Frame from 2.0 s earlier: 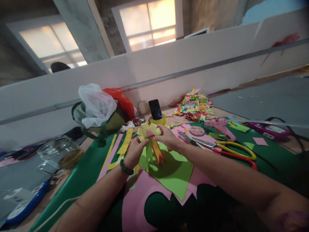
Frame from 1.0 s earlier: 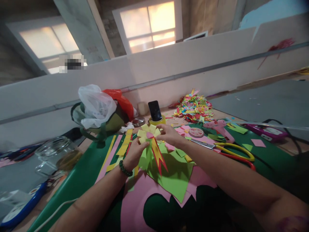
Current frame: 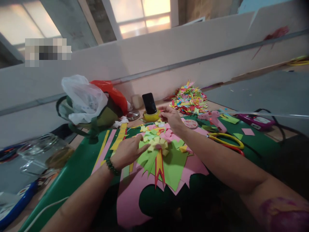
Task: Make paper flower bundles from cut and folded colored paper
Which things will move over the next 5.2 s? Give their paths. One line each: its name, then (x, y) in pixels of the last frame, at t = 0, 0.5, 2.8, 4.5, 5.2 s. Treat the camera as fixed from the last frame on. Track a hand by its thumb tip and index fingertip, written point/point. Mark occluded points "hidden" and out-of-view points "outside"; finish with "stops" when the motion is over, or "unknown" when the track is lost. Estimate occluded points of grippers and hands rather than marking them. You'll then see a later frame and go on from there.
pink hot glue gun: (213, 118) (213, 118) (170, 139) (177, 128) (226, 116)
left hand: (149, 148)/(146, 145) (151, 166)/(157, 166) (158, 192)/(163, 167) (156, 189)/(162, 166) (152, 184)/(164, 162)
right hand: (160, 114)/(158, 109) (154, 116)/(156, 110) (171, 148)/(180, 149) (173, 133)/(172, 132) (219, 121)/(233, 125)

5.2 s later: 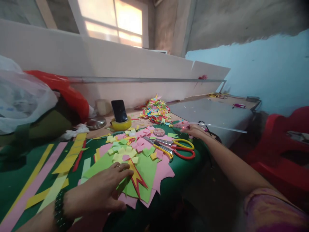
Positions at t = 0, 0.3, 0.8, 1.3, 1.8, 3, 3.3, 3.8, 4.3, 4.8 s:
left hand: (121, 207)/(135, 175) (124, 208)/(135, 176) (128, 210)/(133, 181) (127, 211)/(133, 180) (126, 214)/(133, 180) (128, 210)/(136, 178) stops
right hand: (180, 130)/(188, 133) (185, 134)/(195, 136) (145, 153)/(150, 150) (140, 140)/(136, 136) (131, 146)/(131, 145) (133, 147)/(132, 149) (133, 151)/(131, 153) (133, 158)/(131, 155) (134, 159)/(133, 158) (139, 153)/(130, 152)

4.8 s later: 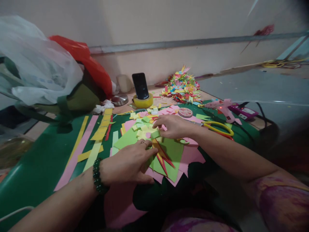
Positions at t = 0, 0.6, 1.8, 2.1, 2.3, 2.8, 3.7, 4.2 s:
yellow paper flower with red-edged ribbon tails: (149, 136) (149, 136) (148, 136) (148, 136) (149, 136) (157, 135) (155, 137) (154, 137)
pink hot glue gun: (223, 107) (223, 107) (223, 107) (223, 107) (223, 107) (223, 107) (174, 124) (172, 126)
small folded green paper petal: (155, 134) (156, 136) (155, 137) (154, 137) (160, 140) stops
left hand: (154, 181)/(159, 155) (154, 181)/(160, 155) (155, 183)/(161, 155) (159, 185)/(159, 154) (161, 185)/(157, 155) (158, 195)/(157, 156) (164, 188)/(161, 152) (163, 187)/(160, 154)
right hand: (162, 131)/(153, 129) (159, 132)/(152, 135) (158, 135)/(152, 137) (158, 130)/(151, 134) (168, 118)/(156, 117) (232, 117)/(235, 120) (171, 133)/(181, 137) (168, 133)/(183, 136)

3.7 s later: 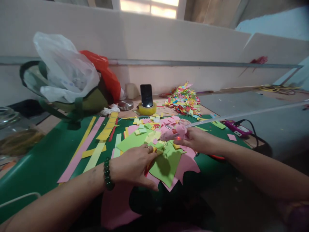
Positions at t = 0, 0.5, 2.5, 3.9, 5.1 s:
pink hot glue gun: (174, 133) (172, 134) (173, 132) (216, 123) (216, 123)
left hand: (160, 191)/(160, 158) (159, 190)/(159, 159) (158, 188)/(159, 159) (156, 188)/(153, 163) (151, 133)/(152, 134)
right hand: (171, 141)/(180, 146) (168, 140)/(181, 145) (167, 138)/(181, 143) (214, 135)/(216, 139) (147, 129)/(152, 130)

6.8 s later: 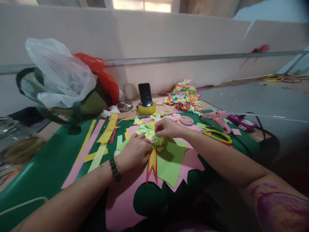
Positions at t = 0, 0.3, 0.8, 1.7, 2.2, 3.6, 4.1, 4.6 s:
left hand: (149, 152)/(149, 158) (150, 152)/(148, 157) (148, 151)/(154, 149) (148, 152)/(152, 155) (149, 153)/(151, 156) (150, 153)/(152, 155) (154, 155)/(151, 156) (151, 151)/(148, 155)
right hand: (157, 135)/(156, 135) (159, 136)/(156, 137) (160, 136)/(156, 137) (158, 134)/(155, 134) (160, 137)/(153, 142) (158, 137)/(154, 142) (158, 132)/(154, 138) (157, 132)/(154, 132)

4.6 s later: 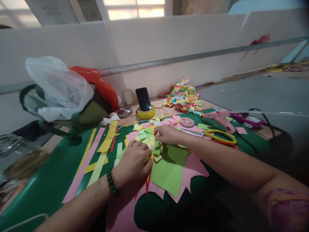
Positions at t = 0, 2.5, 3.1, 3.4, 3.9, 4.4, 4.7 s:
yellow paper flower with red-edged ribbon tails: (152, 148) (152, 155) stops
pink hot glue gun: (221, 117) (167, 141) (168, 142) (167, 140) (166, 139) (169, 136) (204, 119)
left hand: (151, 158)/(148, 163) (135, 167)/(145, 167) (139, 170)/(150, 166) (139, 170)/(149, 166) (140, 171)/(149, 167) (139, 169)/(148, 167) (139, 168)/(146, 168)
right hand: (157, 137)/(154, 137) (168, 152)/(180, 153) (169, 151)/(177, 151) (168, 149)/(176, 149) (167, 151)/(176, 150) (169, 146)/(180, 148) (196, 125)/(199, 128)

